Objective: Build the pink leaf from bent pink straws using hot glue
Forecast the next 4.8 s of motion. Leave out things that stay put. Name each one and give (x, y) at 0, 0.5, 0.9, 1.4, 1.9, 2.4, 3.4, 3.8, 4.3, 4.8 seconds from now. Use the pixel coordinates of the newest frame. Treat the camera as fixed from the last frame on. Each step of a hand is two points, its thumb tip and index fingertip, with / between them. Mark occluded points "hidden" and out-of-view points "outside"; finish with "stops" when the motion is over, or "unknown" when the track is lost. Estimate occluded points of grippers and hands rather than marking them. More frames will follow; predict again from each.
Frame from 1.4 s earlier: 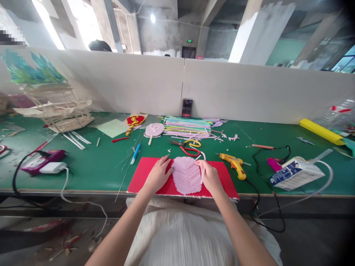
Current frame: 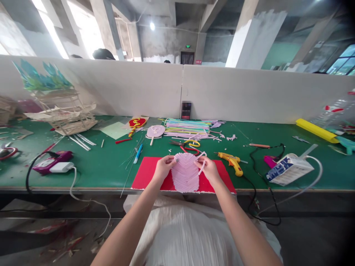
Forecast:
single bendable pale pink straw: (204, 157) (204, 158) (204, 158) (203, 159) (203, 158) (202, 155) (212, 167) (203, 156) (194, 149) (212, 160)
left hand: (178, 160)/(176, 159) (176, 158)/(176, 162) (176, 158)/(176, 160) (176, 158)/(175, 161) (176, 158)/(176, 163) (174, 160)/(176, 156) (189, 170)/(191, 175) (183, 164)/(184, 170) (178, 159)/(181, 164) (190, 166)/(190, 172)
right hand: (195, 162)/(196, 159) (194, 162)/(196, 160) (194, 162)/(196, 160) (193, 165)/(195, 162) (195, 161)/(195, 163) (201, 157)/(201, 150) (199, 154)/(206, 148) (197, 155)/(196, 153) (199, 155)/(194, 156) (196, 155)/(191, 155)

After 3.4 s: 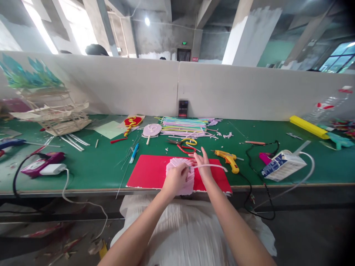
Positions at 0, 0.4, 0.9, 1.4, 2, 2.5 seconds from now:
single bendable pale pink straw: (209, 166) (199, 155) (190, 147) (209, 158) (206, 153) (206, 153)
left hand: (186, 169)/(188, 174) (179, 163)/(181, 169) (175, 158)/(177, 163) (187, 165)/(187, 171) (192, 160)/(186, 166) (194, 163)/(187, 166)
right hand: (195, 153)/(202, 147) (194, 154)/(193, 152) (196, 153)/(190, 155) (192, 153)/(187, 154) (189, 152)/(188, 160) (188, 154)/(187, 161)

